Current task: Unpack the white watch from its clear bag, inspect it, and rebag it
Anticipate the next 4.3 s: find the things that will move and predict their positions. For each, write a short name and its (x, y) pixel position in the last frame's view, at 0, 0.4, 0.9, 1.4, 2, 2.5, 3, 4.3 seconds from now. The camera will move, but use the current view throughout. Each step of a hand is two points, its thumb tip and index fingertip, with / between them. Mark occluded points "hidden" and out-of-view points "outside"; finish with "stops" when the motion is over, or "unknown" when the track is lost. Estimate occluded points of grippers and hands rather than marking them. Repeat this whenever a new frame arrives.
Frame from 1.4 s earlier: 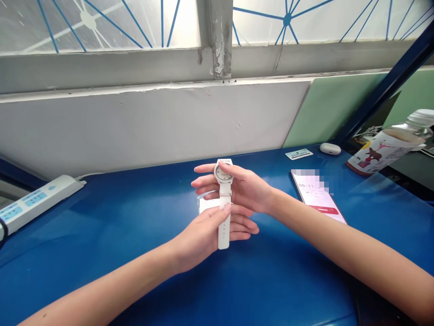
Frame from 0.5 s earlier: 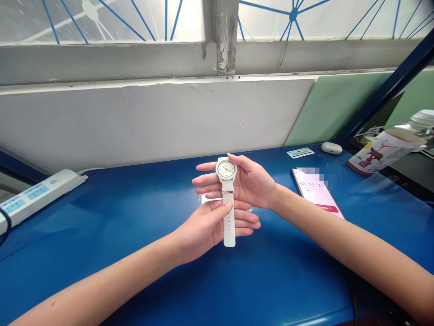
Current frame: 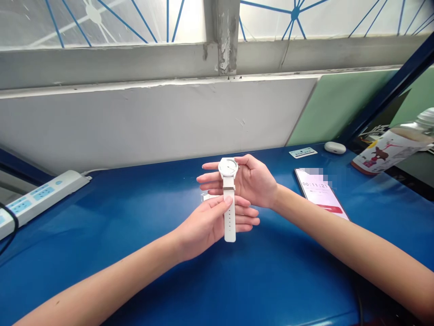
white wristwatch: (229, 183) (226, 180) (229, 185) (229, 187) (229, 187) (238, 172) (223, 169) (229, 187)
left hand: (235, 195)/(250, 206) (234, 192)/(241, 201) (237, 195)/(253, 213) (244, 204)/(252, 211) (240, 206)/(251, 210) (230, 196)/(251, 202) (225, 191)/(233, 175) (240, 197)/(245, 205)
right hand: (231, 160)/(204, 168) (227, 158)/(209, 156) (221, 159)/(213, 166) (216, 176)/(202, 171) (222, 169)/(205, 167) (243, 149)/(222, 148) (224, 158)/(222, 159) (237, 141)/(205, 164)

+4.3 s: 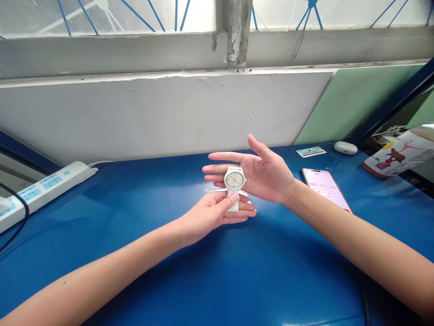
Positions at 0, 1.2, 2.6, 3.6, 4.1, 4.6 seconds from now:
white wristwatch: (235, 184) (239, 192) hidden hidden hidden hidden
left hand: (246, 194)/(251, 202) (240, 214)/(240, 183) (235, 211)/(235, 189) (236, 211)/(235, 191) (235, 212)/(236, 191) (238, 224)/(236, 191)
right hand: (246, 136)/(212, 159) (267, 198)/(252, 189) (264, 199)/(252, 199) (252, 219)/(243, 203) (263, 204)/(253, 190) (256, 219)/(242, 196)

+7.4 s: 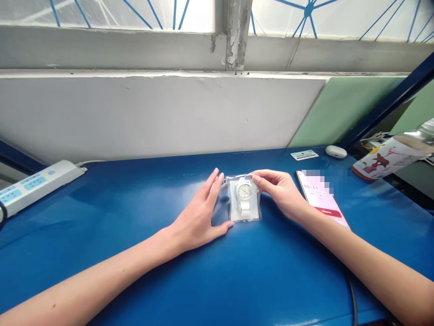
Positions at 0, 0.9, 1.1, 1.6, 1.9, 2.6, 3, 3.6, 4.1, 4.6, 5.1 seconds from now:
white wristwatch: (244, 196) (233, 201) (233, 201) (233, 200) (233, 200) (234, 200) (234, 201) (234, 200) (234, 201) (233, 200) (230, 195)
clear plastic bag with white label: (243, 199) (234, 205) (234, 205) (234, 204) (234, 204) (234, 204) (234, 205) (234, 204) (234, 205) (233, 204) (230, 198)
left hand: (229, 221)/(224, 176) (230, 231)/(227, 187) (230, 225)/(227, 186) stops
right hand: (253, 178)/(249, 178) (246, 222)/(235, 184) (246, 225)/(235, 185) unknown

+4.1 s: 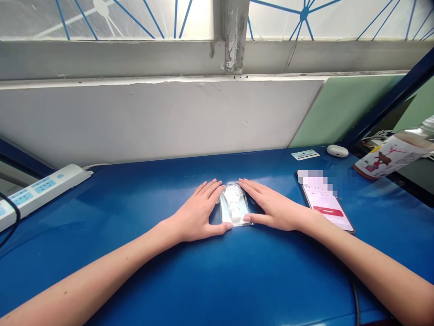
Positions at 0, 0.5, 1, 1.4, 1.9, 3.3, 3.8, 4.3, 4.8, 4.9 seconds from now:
left hand: (231, 227)/(228, 188) (227, 223)/(228, 187) (225, 212)/(223, 189) (216, 214)/(225, 187) (218, 220)/(225, 189) (217, 214)/(219, 176) (217, 217)/(219, 187) (218, 217)/(218, 188) (217, 216)/(226, 186) (220, 216)/(227, 187)
right hand: (245, 220)/(239, 184) (243, 219)/(239, 185) (249, 196)/(249, 196) (247, 211)/(240, 187) (250, 215)/(241, 187) (248, 194)/(242, 181) (248, 216)/(241, 180) (246, 217)/(241, 182) (245, 217)/(239, 184) (245, 216)/(238, 185)

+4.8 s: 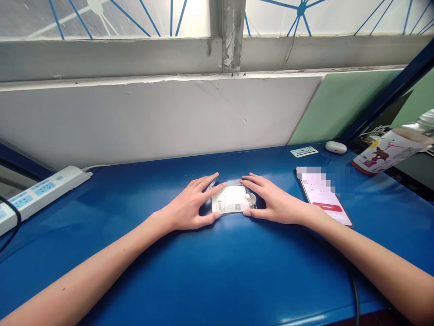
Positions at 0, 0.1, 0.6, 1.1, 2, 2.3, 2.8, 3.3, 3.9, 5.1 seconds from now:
left hand: (218, 215)/(226, 185) (221, 214)/(227, 186) (229, 210)/(228, 186) (224, 206)/(226, 185) (226, 212)/(228, 192) (227, 212)/(228, 190) (225, 208)/(227, 187) (225, 206)/(225, 186) (227, 214)/(226, 186) (231, 205)/(240, 192)
right hand: (246, 215)/(239, 183) (246, 213)/(238, 184) (244, 197)/(235, 189) (268, 183)/(252, 175) (248, 202)/(244, 199) (248, 204)/(243, 198) (249, 198)/(243, 191) (262, 195)/(257, 189) (250, 205)/(242, 190) (253, 193)/(243, 190)

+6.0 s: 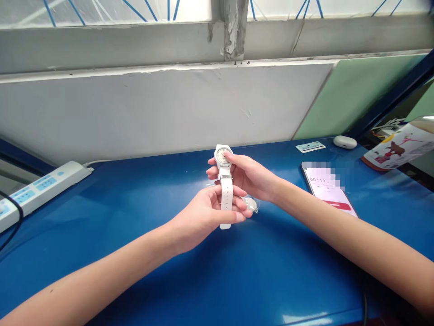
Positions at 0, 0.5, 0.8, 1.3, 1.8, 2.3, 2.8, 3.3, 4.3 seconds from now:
white wristwatch: (224, 171) (226, 172) (227, 173) (227, 173) (231, 179) (236, 178) (227, 176) (229, 172) (235, 158)
left hand: (250, 216)/(245, 199) (251, 217)/(247, 197) (250, 215)/(247, 195) (238, 188)/(245, 191) (241, 191)/(252, 201) (243, 191)/(247, 193) (239, 186)/(253, 200) (244, 190)/(256, 202) (237, 185)/(242, 174)
right hand: (223, 152)/(210, 164) (226, 152)/(213, 158) (225, 153)/(214, 158) (224, 153)/(212, 159) (224, 154)/(206, 161) (226, 145)/(218, 154) (216, 162)/(206, 160) (224, 149)/(208, 157) (237, 134)/(233, 140)

